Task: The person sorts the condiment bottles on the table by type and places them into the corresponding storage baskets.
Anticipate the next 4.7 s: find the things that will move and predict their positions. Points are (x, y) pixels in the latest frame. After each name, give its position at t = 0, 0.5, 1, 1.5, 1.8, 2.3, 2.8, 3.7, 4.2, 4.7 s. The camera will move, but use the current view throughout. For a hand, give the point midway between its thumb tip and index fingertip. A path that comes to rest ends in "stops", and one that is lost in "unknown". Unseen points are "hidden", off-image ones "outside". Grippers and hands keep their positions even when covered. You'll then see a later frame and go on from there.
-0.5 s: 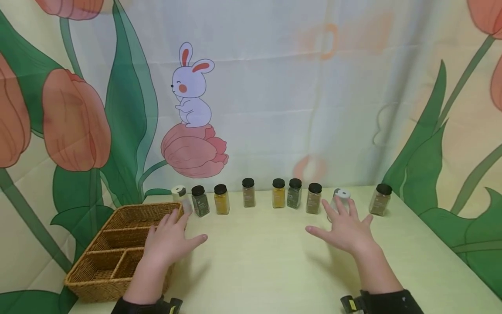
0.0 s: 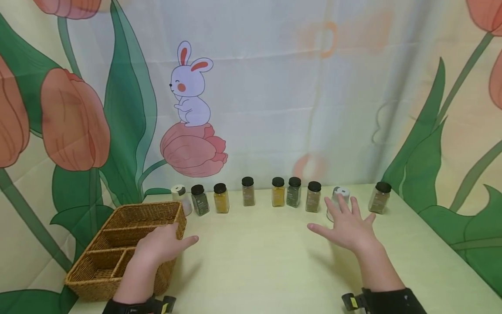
wicker divided basket: (125, 249) (127, 249) (137, 250) (153, 250) (164, 252) (185, 252) (198, 252) stops
left hand: (189, 229) (193, 235) (201, 239) (217, 242) (226, 245) (244, 252) (254, 256) (228, 231) (196, 225) (176, 231)

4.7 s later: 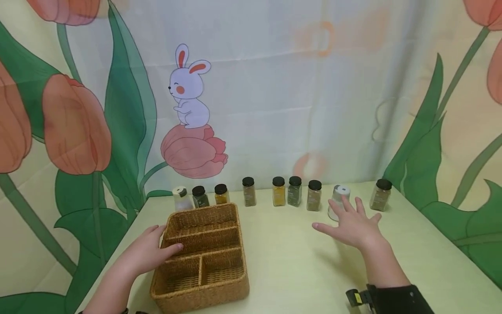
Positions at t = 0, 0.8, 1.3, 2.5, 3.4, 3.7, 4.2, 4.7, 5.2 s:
wicker divided basket: (202, 254) (202, 254) (207, 254) (244, 252) (276, 253) (282, 253) stops
left hand: (178, 232) (170, 241) (176, 239) (210, 241) (236, 241) (242, 239) (243, 224) (242, 229) (242, 229)

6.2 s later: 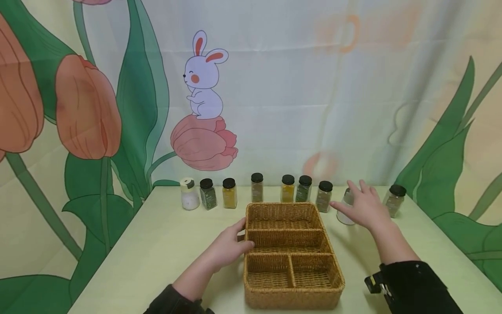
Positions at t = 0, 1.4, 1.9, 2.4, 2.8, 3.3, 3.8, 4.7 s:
glass shaker with pale blue-white lid: (346, 208) (349, 207) (350, 207) (350, 198) (345, 189) (333, 183) (317, 185) (303, 201)
right hand: (335, 190) (340, 190) (341, 191) (340, 184) (336, 174) (325, 168) (309, 175) (294, 190)

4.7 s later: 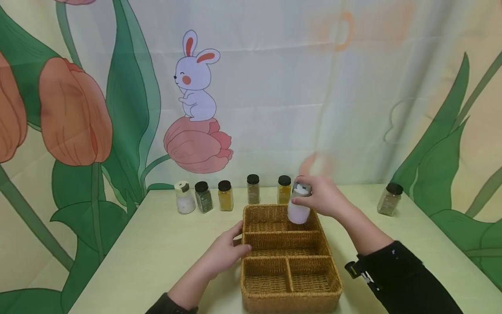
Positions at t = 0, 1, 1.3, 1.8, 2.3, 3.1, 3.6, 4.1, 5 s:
glass shaker with pale blue-white lid: (300, 203) (299, 214) stops
right hand: (291, 191) (289, 203) (290, 205) (290, 206) (290, 206) (297, 202) (310, 209) (312, 225) (315, 225)

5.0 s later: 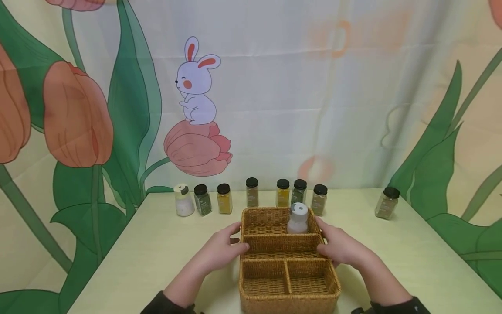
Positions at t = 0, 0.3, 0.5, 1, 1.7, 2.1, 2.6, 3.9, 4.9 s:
left hand: (245, 228) (239, 220) (234, 213) (217, 195) (192, 188) (190, 190) stops

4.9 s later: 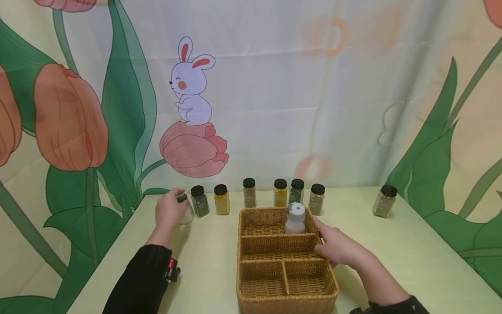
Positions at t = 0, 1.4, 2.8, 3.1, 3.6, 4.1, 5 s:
glass shaker with cream lid: (184, 208) (183, 194) (196, 188) (204, 187) (225, 190) (235, 192) (254, 195)
left hand: (186, 193) (188, 179) (201, 172) (211, 172) (230, 175) (241, 176) (258, 181)

